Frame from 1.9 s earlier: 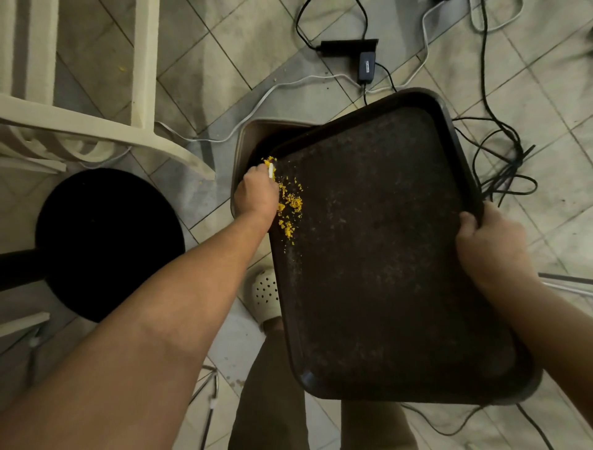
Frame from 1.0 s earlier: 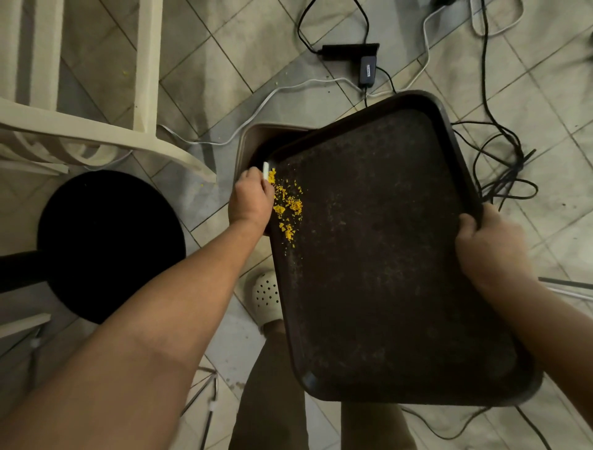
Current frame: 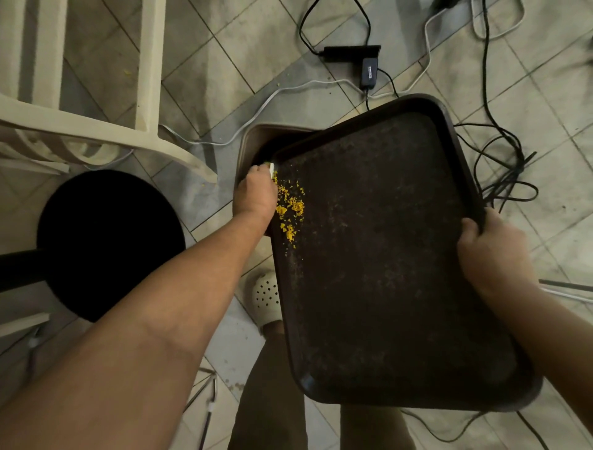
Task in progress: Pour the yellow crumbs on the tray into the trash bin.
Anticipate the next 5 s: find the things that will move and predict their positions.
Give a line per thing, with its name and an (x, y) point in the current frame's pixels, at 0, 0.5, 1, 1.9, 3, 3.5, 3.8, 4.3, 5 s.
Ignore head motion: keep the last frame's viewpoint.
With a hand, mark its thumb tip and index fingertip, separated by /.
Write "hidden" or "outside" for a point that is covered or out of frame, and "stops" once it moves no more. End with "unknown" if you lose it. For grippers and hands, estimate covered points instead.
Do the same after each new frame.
dark brown plastic tray: (390, 261) (391, 260) (395, 258) (397, 258) (420, 210) (419, 208) (417, 203) stops
small white clip: (271, 171) (271, 173) (278, 174) (288, 214) (321, 237) (305, 231) (317, 222) (321, 201) (294, 182)
yellow crumbs: (291, 210) (291, 209) (293, 210) (293, 202) (300, 193) (299, 195) (296, 195) (295, 195) (275, 183)
left hand: (268, 175)/(264, 173) (270, 181)/(266, 180) (275, 180)/(272, 181) (277, 221)/(278, 218) (308, 226)/(313, 224) (288, 220)/(293, 212) (311, 233)/(313, 229) (324, 212)/(324, 211) (296, 190)/(294, 189)
right hand: (463, 215)/(470, 209) (467, 215)/(473, 208) (467, 213)/(478, 206) (477, 207)/(487, 204) (491, 120)/(482, 112) (482, 118)/(482, 113) (476, 113)/(481, 105) (475, 111)/(480, 100) (477, 112)/(485, 102)

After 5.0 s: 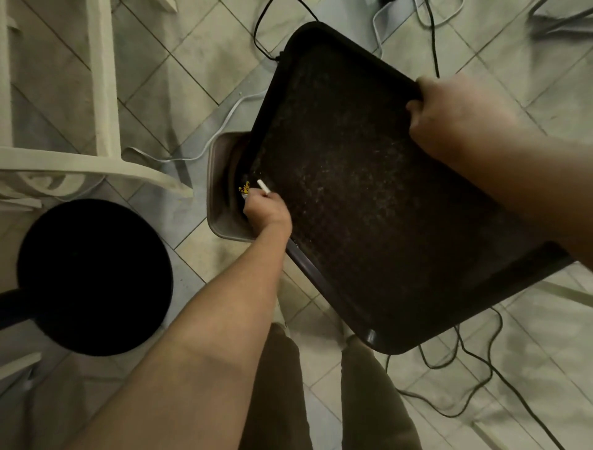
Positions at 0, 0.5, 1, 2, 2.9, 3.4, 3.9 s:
small white clip: (263, 186) (250, 185) (270, 222) (263, 212) (256, 207) (246, 196) (251, 202)
yellow crumbs: (245, 189) (272, 217) (257, 198) (251, 194) (249, 190) stops
left hand: (266, 194)/(265, 193) (253, 190)/(250, 191) (265, 223)/(265, 226) (251, 209)/(254, 208) (242, 203)/(244, 200) (235, 196)/(234, 192) (241, 202)/(242, 200)

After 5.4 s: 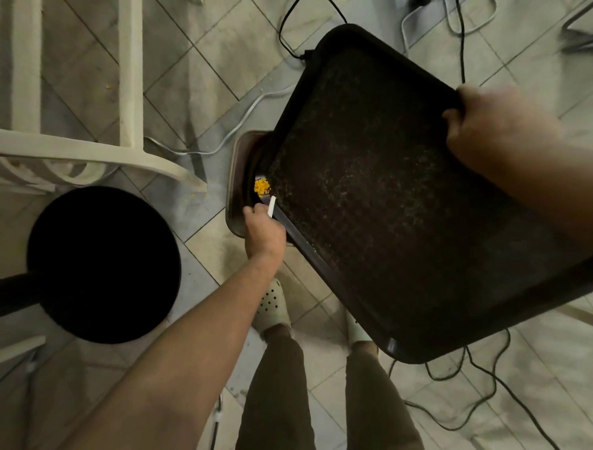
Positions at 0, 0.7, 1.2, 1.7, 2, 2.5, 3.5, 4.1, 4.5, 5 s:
small white clip: (271, 206) (269, 201) (265, 193) (270, 204) (264, 200) (260, 186) (270, 190) (266, 184) (257, 186) (264, 191)
left hand: (270, 216)/(267, 208) (264, 205)/(263, 203) (262, 197)/(257, 195) (267, 208)/(266, 202) (260, 208)/(258, 202) (260, 189)/(255, 189) (265, 194)/(263, 196) (260, 188)/(256, 190) (255, 191)/(250, 193) (262, 198)/(259, 199)

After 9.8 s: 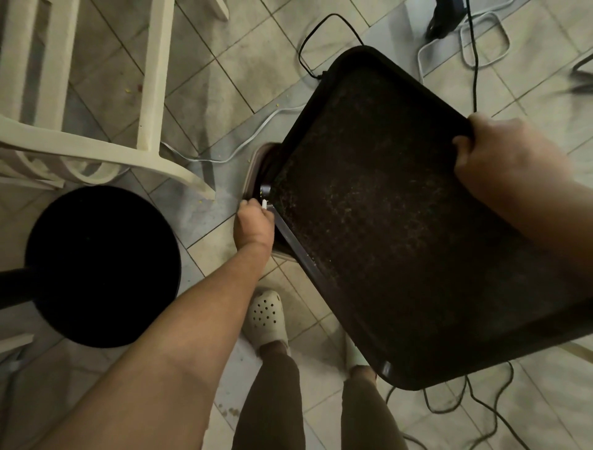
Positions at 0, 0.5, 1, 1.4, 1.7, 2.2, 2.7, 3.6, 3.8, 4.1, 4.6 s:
dark brown plastic tray: (414, 221) (415, 220) (416, 218) (416, 219) (415, 220) (416, 223) (418, 224) (418, 225) (419, 227) (419, 229) (419, 235)
left hand: (263, 207)/(259, 212) (263, 205)/(260, 208) (266, 203)/(264, 208) (258, 202)/(255, 206) (260, 200)/(257, 203) (256, 201)/(251, 204) (259, 202)/(255, 202) (253, 210)/(255, 212) (247, 209)/(250, 208) (254, 215)/(256, 215) (270, 215)/(266, 207)
right hand: (464, 133)/(475, 128) (464, 132)/(477, 129) (464, 131)/(478, 128) (462, 132)/(474, 130) (463, 133)/(476, 130) (467, 135)/(479, 131) (469, 139)/(482, 132) (470, 140)/(480, 136) (472, 144)/(482, 140) (474, 146)/(482, 140) (473, 152)/(482, 153)

